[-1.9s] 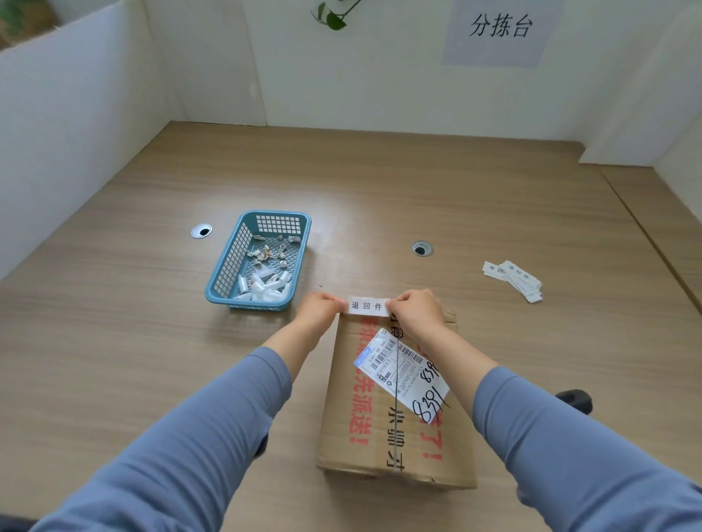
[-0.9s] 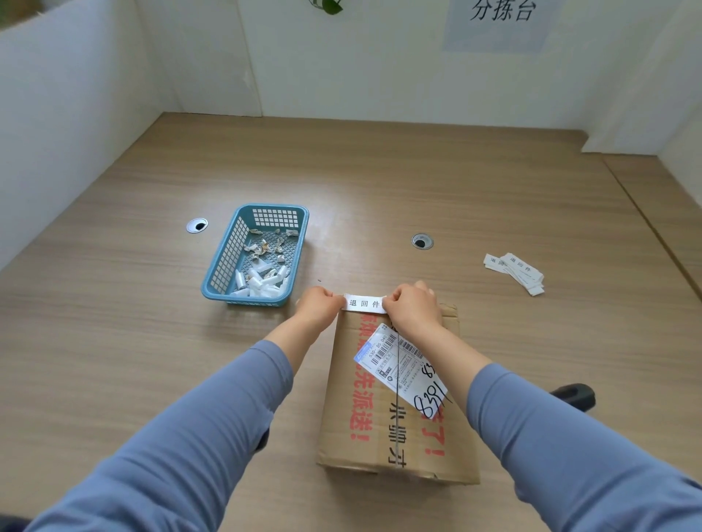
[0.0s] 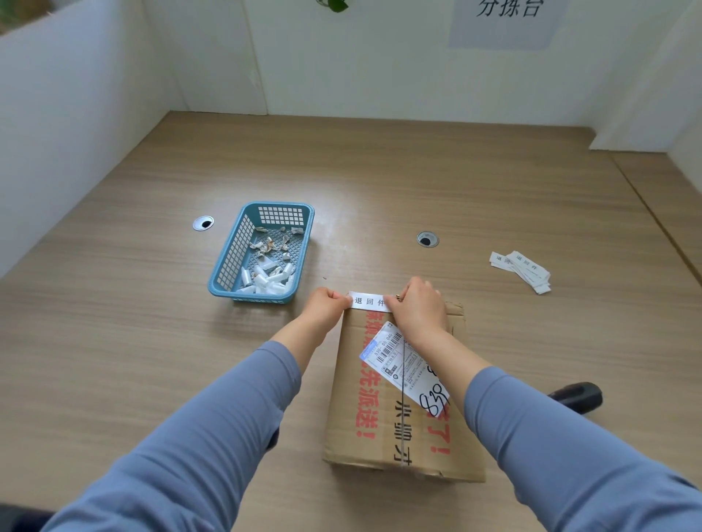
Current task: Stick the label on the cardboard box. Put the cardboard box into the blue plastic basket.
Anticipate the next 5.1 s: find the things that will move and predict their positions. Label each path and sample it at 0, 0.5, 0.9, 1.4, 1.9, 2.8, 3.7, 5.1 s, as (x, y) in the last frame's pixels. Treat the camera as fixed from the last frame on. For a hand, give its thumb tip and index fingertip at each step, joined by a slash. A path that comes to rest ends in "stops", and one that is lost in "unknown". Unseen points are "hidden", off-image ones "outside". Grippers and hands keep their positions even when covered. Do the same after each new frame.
cardboard box with red print: (404, 384) (404, 384) (404, 384) (404, 384) (404, 384) (402, 381) (402, 382) (411, 353)
small white label with Chinese text: (370, 302) (370, 300) (370, 301) (372, 301) (370, 301) (372, 307) (373, 310) (378, 272)
left hand: (350, 298)/(339, 304) (369, 290)/(355, 296) (362, 293)/(352, 295) (346, 289)/(352, 305) (355, 311)/(357, 299) (356, 397)/(344, 356) (356, 407)/(347, 367) (372, 387)/(349, 333)
right hand: (391, 292)/(406, 293) (384, 292)/(422, 286) (373, 294)/(424, 284) (399, 295)/(408, 298) (413, 307)/(420, 289) (449, 403)/(454, 371) (453, 413)/(453, 380) (453, 387)/(470, 352)

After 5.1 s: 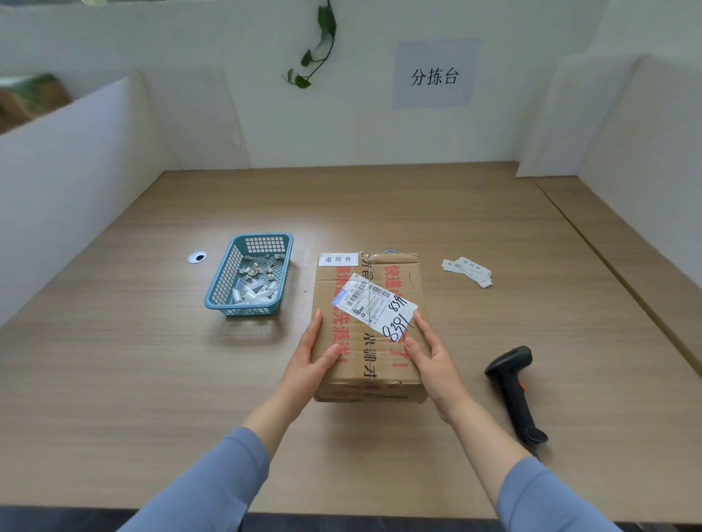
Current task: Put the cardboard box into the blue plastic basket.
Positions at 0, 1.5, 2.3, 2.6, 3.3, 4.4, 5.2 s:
cardboard box with red print: (370, 321) (364, 235) (306, 249) (232, 273) outside outside outside
small white label with Chinese text: (338, 259) (323, 151) (245, 172) (143, 199) outside hidden outside
left hand: (340, 347)/(321, 311) (327, 264)/(303, 222) (270, 289)/(237, 248) (194, 322)/(150, 282) outside unknown
right hand: (400, 338)/(410, 311) (407, 255)/(417, 218) (350, 264)/(352, 227) (278, 284)/(278, 243) outside outside outside

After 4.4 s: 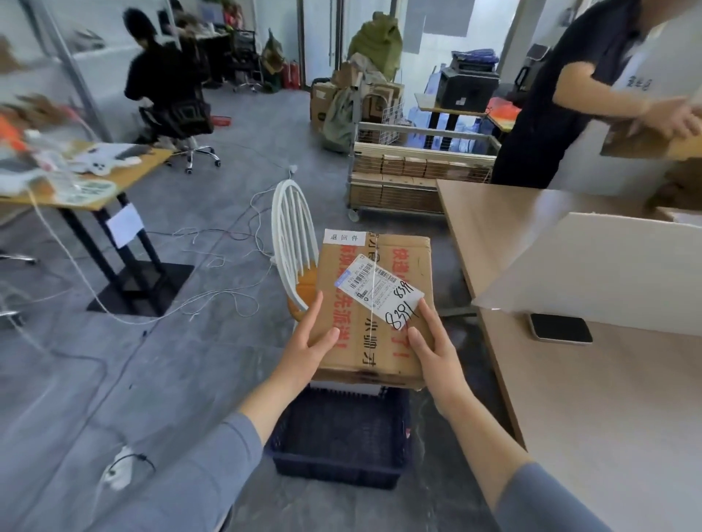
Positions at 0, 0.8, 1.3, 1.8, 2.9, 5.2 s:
cardboard box with red print: (373, 308) (362, 328) (350, 382) (345, 405) (345, 411) (343, 424)
small white label with Chinese text: (344, 237) (339, 278) (334, 342) (331, 370) (332, 381) (332, 394)
left hand: (342, 327)/(325, 287) (338, 345)/(323, 317) (329, 399)/(318, 376) (326, 422)/(316, 400) (331, 425)/(323, 406) (325, 424)/(320, 430)
right hand: (409, 327)/(419, 297) (388, 339)/(393, 318) (372, 393)/(378, 376) (363, 421)/(369, 404) (359, 425)/(364, 405) (362, 448)/(362, 420)

